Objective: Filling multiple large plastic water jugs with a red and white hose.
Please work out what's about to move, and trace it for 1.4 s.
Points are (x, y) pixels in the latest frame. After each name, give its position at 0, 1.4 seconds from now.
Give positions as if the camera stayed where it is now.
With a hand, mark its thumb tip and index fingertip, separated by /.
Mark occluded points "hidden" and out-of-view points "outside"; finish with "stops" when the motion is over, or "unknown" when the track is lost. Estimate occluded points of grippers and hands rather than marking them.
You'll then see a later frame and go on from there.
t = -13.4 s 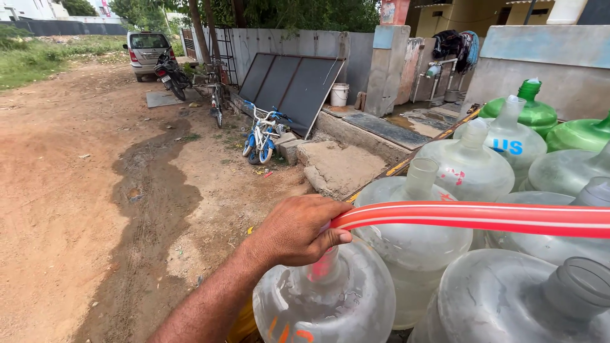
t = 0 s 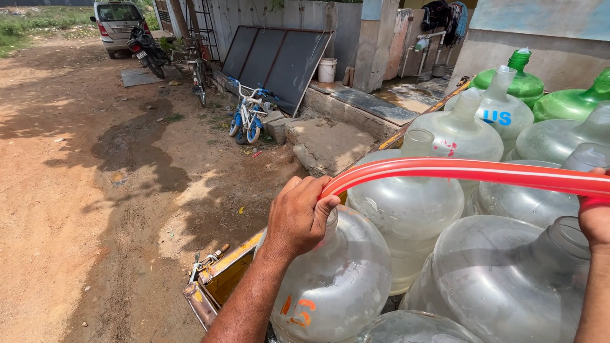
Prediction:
right hand: outside outside/(603, 189)

